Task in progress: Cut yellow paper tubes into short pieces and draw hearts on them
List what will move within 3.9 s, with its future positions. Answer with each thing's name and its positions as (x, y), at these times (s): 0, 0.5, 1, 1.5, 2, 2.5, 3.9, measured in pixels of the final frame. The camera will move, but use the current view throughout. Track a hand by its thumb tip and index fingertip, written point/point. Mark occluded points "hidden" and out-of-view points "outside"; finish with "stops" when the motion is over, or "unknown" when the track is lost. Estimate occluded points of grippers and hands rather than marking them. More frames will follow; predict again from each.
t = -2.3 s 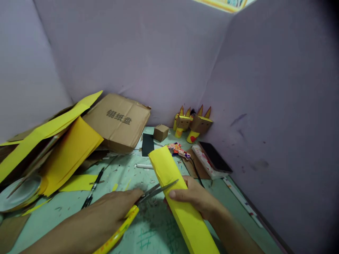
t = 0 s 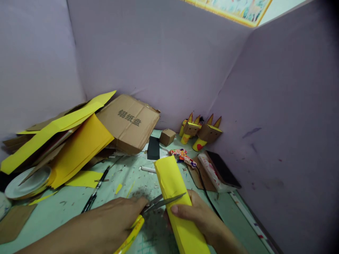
right hand: (171, 210)/(166, 209) (171, 208)/(167, 209) (172, 207)/(167, 210) (173, 207)/(168, 210) (176, 209)/(171, 212) (173, 211)/(169, 214) (171, 213)/(168, 217)

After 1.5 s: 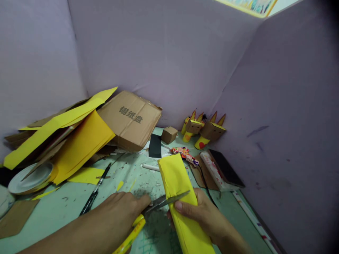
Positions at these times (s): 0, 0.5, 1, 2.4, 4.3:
long yellow paper tube: (184, 205) (188, 205) (186, 207) (185, 209) (181, 216)
right hand: (175, 206)/(170, 208) (179, 208)/(173, 211) (175, 210)/(171, 212) (173, 212)/(169, 216) (176, 247)/(160, 228)

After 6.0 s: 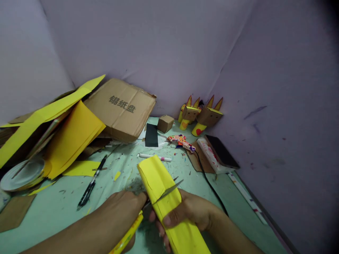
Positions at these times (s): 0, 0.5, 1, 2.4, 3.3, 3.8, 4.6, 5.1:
scissors with red and yellow handles: hidden (143, 213) (144, 211) (115, 164) (117, 166) (108, 175) stops
long yellow paper tube: (169, 206) (169, 208) (170, 208) (193, 213) (197, 182) (203, 188) (202, 179) (188, 173)
short yellow paper tube: hidden hidden hidden (159, 175) (159, 175) (162, 175) (158, 180) (153, 180)
right hand: (166, 231)/(152, 220) (163, 236)/(153, 222) (165, 233)/(153, 221) (206, 173)/(167, 184) (188, 210)/(184, 172) (215, 158)/(196, 156) (216, 171)/(200, 157) (186, 179)/(179, 169)

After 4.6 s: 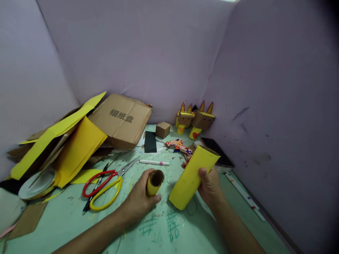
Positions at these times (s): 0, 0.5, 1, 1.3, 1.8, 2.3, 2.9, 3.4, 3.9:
long yellow paper tube: (193, 178) (182, 174) (175, 176) (174, 176) (172, 177) (172, 177) (176, 183) (175, 183) (183, 177)
short yellow paper tube: (155, 182) (150, 182) (157, 189) (158, 188) (158, 186) (158, 193) (159, 198) (158, 196) (145, 172)
left hand: (158, 197)/(158, 172) (157, 194)/(154, 171) (161, 182)/(162, 169) (162, 180)/(162, 169) (162, 174)/(166, 175) (163, 182)/(162, 171) (160, 201)/(159, 172) (159, 197)/(159, 172) (147, 174)/(140, 161)
right hand: (202, 169)/(192, 159) (179, 179)/(175, 171) (182, 166)/(166, 170) (179, 166)/(167, 169) (173, 163)/(161, 167) (175, 168)/(165, 168) (180, 184)/(169, 170) (180, 181)/(169, 170) (185, 165)/(171, 170)

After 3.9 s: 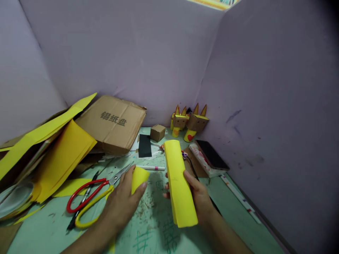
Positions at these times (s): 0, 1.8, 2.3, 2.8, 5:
scissors with red and yellow handles: (101, 192) hidden hidden (148, 203) (149, 207)
long yellow paper tube: (180, 183) (171, 175) (186, 162) (182, 166) (175, 177)
right hand: (182, 170)/(167, 176) (168, 191)/(167, 177) (180, 174)/(182, 167) (181, 180)/(182, 173) (177, 200)/(175, 190)

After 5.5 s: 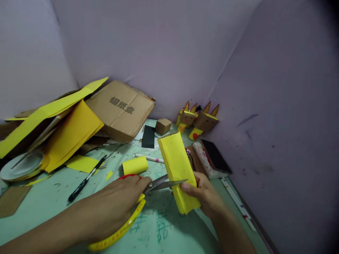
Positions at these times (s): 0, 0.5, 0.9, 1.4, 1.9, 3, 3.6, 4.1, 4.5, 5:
long yellow paper tube: (179, 171) (178, 168) (176, 170) (177, 170) (177, 171) (175, 172) (168, 174) (169, 174) (169, 173) (161, 179)
right hand: (181, 185)/(176, 183) (174, 182)/(176, 180) (174, 185)/(176, 182) (176, 184)/(178, 183) (176, 186)/(178, 184) (173, 187)/(174, 183) (166, 190)/(167, 189) (166, 191)/(167, 187) (169, 184)/(169, 185) (163, 192)/(166, 197)

